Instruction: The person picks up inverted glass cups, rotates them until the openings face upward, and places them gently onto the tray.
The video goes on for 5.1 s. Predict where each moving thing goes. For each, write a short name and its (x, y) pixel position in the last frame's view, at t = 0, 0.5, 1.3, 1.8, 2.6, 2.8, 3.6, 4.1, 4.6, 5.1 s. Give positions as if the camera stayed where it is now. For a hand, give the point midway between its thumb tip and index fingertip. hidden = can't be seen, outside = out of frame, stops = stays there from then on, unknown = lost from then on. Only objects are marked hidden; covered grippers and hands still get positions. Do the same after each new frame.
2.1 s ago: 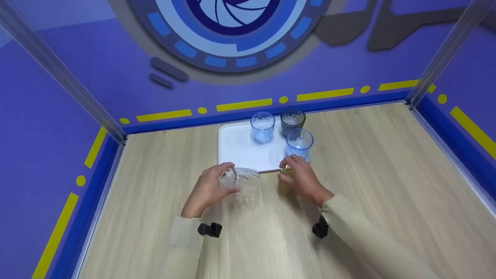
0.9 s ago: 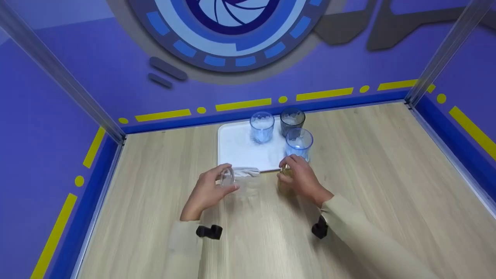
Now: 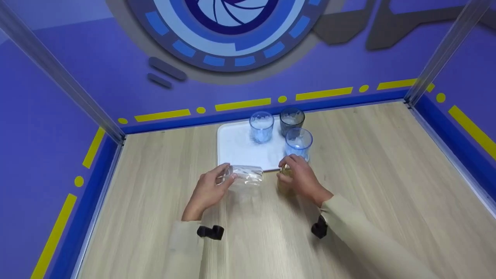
clear glass cup: (244, 177) (244, 176) (246, 175) (247, 173) (253, 172) (254, 172) (256, 172) (258, 172) (260, 163) (260, 150)
left hand: (236, 171) (234, 169) (233, 166) (235, 167) (241, 168) (241, 168) (243, 169) (246, 168) (245, 168) (249, 175)
right hand: (281, 174) (281, 173) (282, 173) (281, 173) (279, 171) (277, 170) (266, 173) (264, 173) (267, 164) (264, 149)

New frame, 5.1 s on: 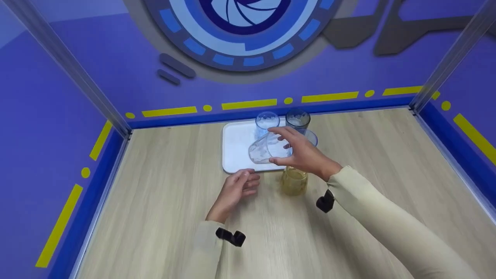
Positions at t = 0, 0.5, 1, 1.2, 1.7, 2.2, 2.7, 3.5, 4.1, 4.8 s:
left hand: (254, 174) (261, 180) (258, 183) (255, 183) (257, 185) (257, 186) (259, 187) (267, 184) (279, 183) (288, 181)
right hand: (271, 148) (270, 144) (270, 142) (269, 143) (269, 145) (268, 145) (267, 143) (272, 144) (280, 148) (295, 158)

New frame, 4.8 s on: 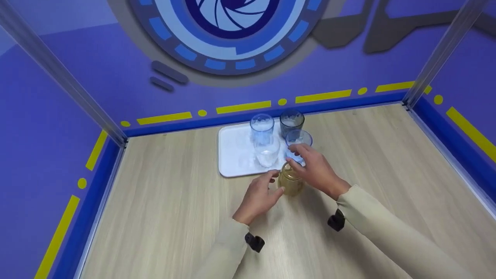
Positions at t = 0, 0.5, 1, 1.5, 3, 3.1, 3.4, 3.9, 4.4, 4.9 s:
left hand: (284, 182) (286, 180) (290, 177) (293, 174) (298, 173) (297, 172) (294, 172) (289, 175) (283, 176) (279, 176)
right hand: (290, 158) (301, 165) (308, 171) (308, 174) (311, 175) (312, 176) (311, 178) (308, 182) (307, 180) (305, 178)

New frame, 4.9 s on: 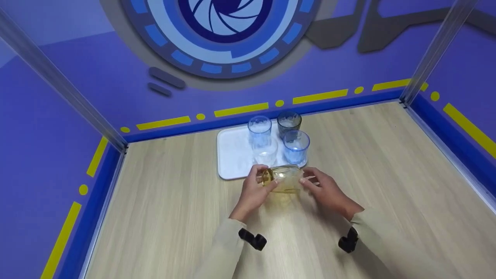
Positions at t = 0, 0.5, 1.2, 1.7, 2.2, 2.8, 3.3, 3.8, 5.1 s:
yellow glass cup: (283, 179) (285, 179) (285, 181) (289, 188) (292, 191) (289, 191) (285, 190) (271, 184) (248, 165)
left hand: (277, 177) (277, 178) (279, 179) (283, 179) (288, 180) (290, 181) (288, 180) (275, 177) (252, 160)

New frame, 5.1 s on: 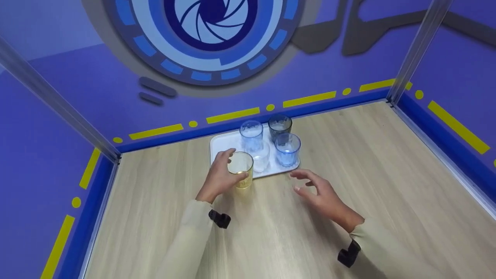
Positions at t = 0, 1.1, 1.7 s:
yellow glass cup: (241, 170) (232, 154) (233, 153)
left hand: (245, 164) (236, 150) (237, 149)
right hand: (295, 182) (282, 180) (281, 177)

